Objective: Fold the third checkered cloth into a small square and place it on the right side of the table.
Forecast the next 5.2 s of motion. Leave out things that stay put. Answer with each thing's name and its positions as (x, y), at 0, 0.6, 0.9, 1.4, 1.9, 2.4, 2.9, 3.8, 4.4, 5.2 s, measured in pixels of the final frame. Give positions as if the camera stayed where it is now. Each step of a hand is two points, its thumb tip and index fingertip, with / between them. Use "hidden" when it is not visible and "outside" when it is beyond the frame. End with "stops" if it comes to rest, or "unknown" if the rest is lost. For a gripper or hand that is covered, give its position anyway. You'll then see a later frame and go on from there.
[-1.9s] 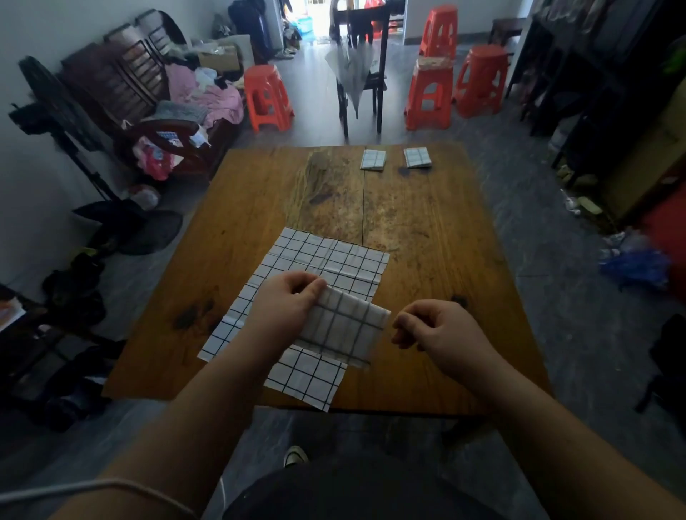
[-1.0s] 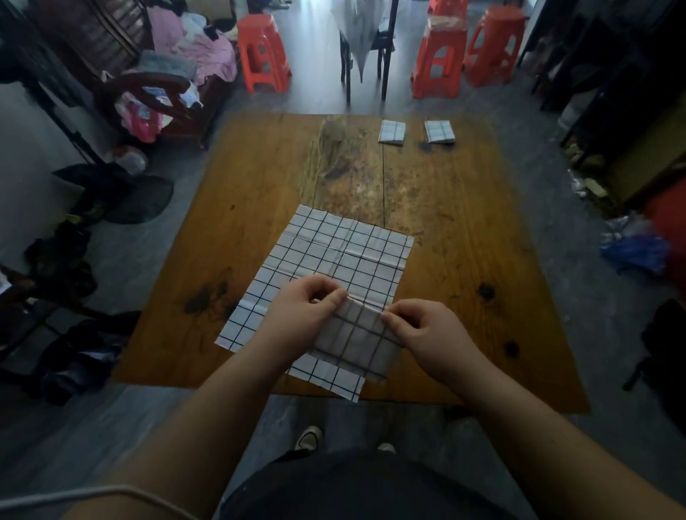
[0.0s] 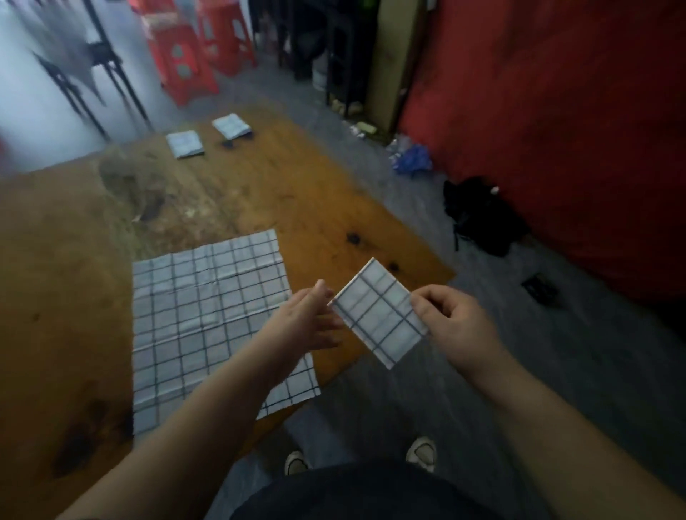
white checkered cloth: (379, 312) outside outside outside (553, 56) (444, 12) outside outside (68, 9) (100, 124)
left hand: (327, 282)/(338, 298) (634, 292)/(635, 293) outside (658, 164)/(658, 165) (522, 85)/(521, 89) (428, 30)/(427, 33) (315, 7)/(315, 8) outside (86, 42)/(86, 42) (131, 153)/(136, 156)
right hand: (411, 298)/(404, 308) (684, 317)/(677, 313) outside outside/(685, 173) (546, 83)/(549, 78) (443, 31)/(443, 29) (329, 1)/outside outside (61, 26)/(64, 26) (104, 154)/(104, 153)

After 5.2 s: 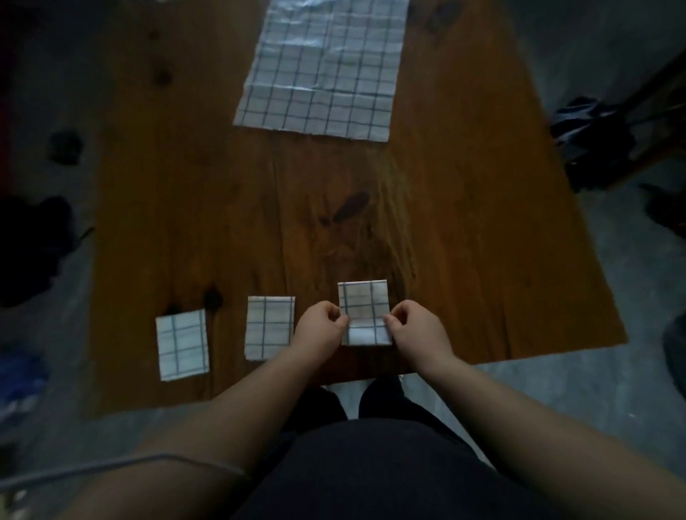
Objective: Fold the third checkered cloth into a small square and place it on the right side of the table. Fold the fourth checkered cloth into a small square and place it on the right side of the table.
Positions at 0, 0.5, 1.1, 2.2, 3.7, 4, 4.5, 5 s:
left hand: (348, 312)/(344, 312) (343, 308)/(338, 315) (99, 459)/(76, 423) outside outside outside outside outside
right hand: (385, 313)/(385, 318) (382, 307)/(389, 312) (107, 443)/(97, 395) outside outside outside outside outside

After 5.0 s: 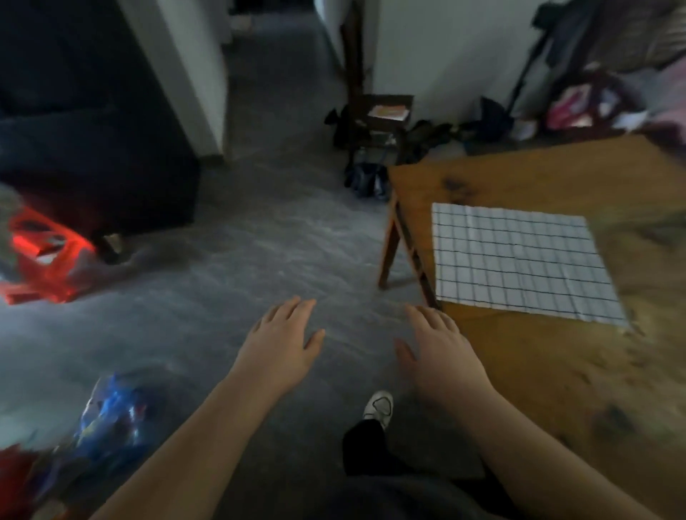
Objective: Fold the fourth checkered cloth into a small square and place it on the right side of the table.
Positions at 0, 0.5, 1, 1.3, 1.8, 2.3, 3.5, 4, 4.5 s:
white checkered cloth: (520, 263) (520, 263) (520, 263) (508, 260) (490, 262) (481, 255) (504, 259) (505, 258) (505, 250)
left hand: (322, 328)/(310, 295) (417, 224)/(419, 205) (435, 229)/(452, 225) (433, 237)/(457, 235) (410, 233)/(434, 233) (409, 215)/(411, 219) (523, 195)/(525, 197) (493, 212)/(513, 207) (448, 235)/(471, 235)
right hand: (396, 335)/(406, 299) (454, 255)/(470, 241) (449, 262)/(470, 258) (430, 276)/(455, 272) (427, 295)/(438, 287) (439, 288)/(440, 287) (578, 268)/(581, 270) (534, 275)/(552, 275) (456, 260)/(474, 258)

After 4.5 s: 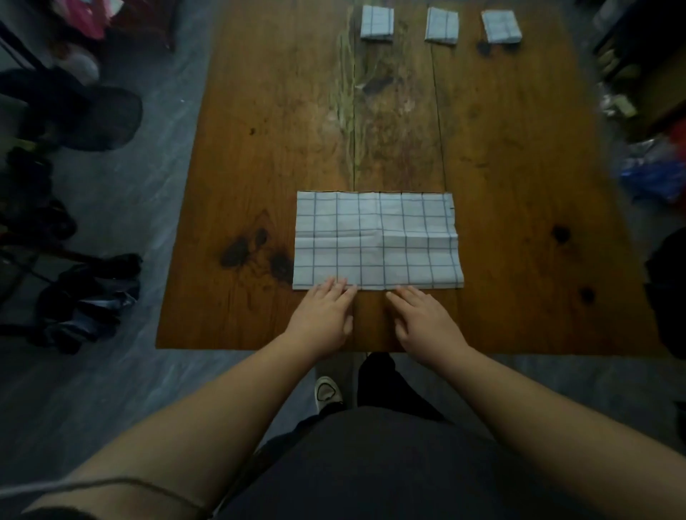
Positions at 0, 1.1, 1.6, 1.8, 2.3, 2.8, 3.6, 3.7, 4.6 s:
white checkered cloth: (377, 240) (371, 282) (372, 282) (372, 282) (372, 282) (372, 282) (370, 282) (371, 285) (357, 297)
left hand: (351, 311)/(355, 277) (347, 367)/(353, 325) (333, 366)/(337, 325) (306, 369)/(308, 327) (347, 369)/(351, 325) (314, 370)/(319, 328) (341, 359)/(353, 330) (344, 359)/(354, 332) (343, 330)/(357, 318)
right hand: (394, 316)/(388, 288) (380, 369)/(376, 330) (393, 370)/(393, 330) (427, 373)/(432, 332) (389, 370)/(393, 328) (415, 373)/(416, 331) (418, 359)/(415, 329) (422, 359)/(415, 337) (406, 366)/(403, 354)

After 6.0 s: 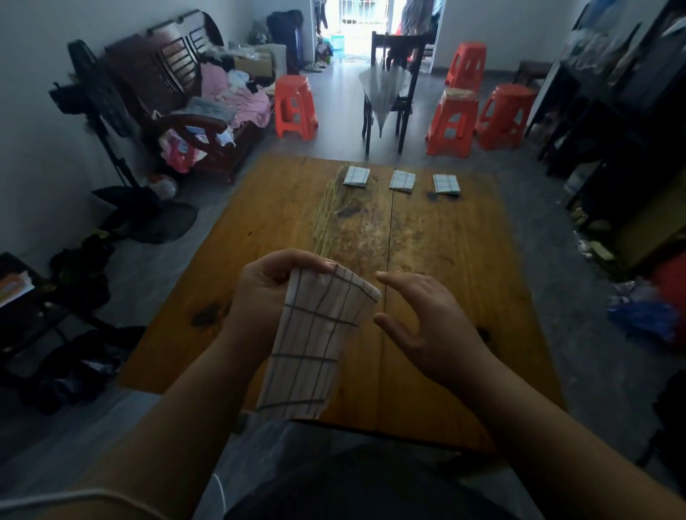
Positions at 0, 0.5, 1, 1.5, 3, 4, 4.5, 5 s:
white checkered cloth: (313, 338) (301, 352) (308, 353) (328, 347) (349, 303) (324, 323) (303, 280) (298, 283)
left hand: (330, 286)/(331, 269) (306, 286)/(304, 270) (262, 277)/(271, 282) (283, 272)/(290, 267) (280, 289)/(291, 291) (336, 255)/(338, 258) (266, 196)/(270, 201) (303, 242)/(305, 244)
right hand: (377, 313)/(378, 268) (339, 321)/(336, 291) (350, 308)/(336, 310) (361, 299)/(351, 302) (387, 266)/(377, 267) (347, 277)/(337, 277) (384, 293)/(372, 290) (355, 279)/(351, 252)

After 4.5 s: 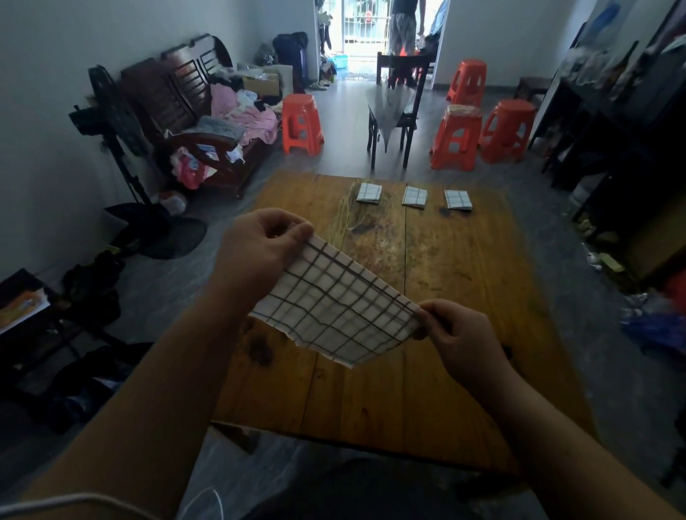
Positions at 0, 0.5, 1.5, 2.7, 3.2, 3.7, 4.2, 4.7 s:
white checkered cloth: (338, 302) (333, 305) (324, 304) (373, 334) (365, 329) (367, 320) (365, 316) (364, 302)
left hand: (309, 223)/(312, 227) (344, 267)/(345, 268) (305, 247)/(308, 247) (357, 319)/(367, 312) (354, 301)/(361, 306) (352, 297)/(361, 291) (360, 255)/(366, 258) (352, 251)/(358, 255)
right hand: (420, 315)/(409, 313) (392, 302)/(387, 275) (416, 320)/(406, 320) (398, 301)/(387, 308) (406, 301)/(414, 279) (403, 290)/(397, 290) (414, 285)/(405, 287) (425, 287)/(419, 286)

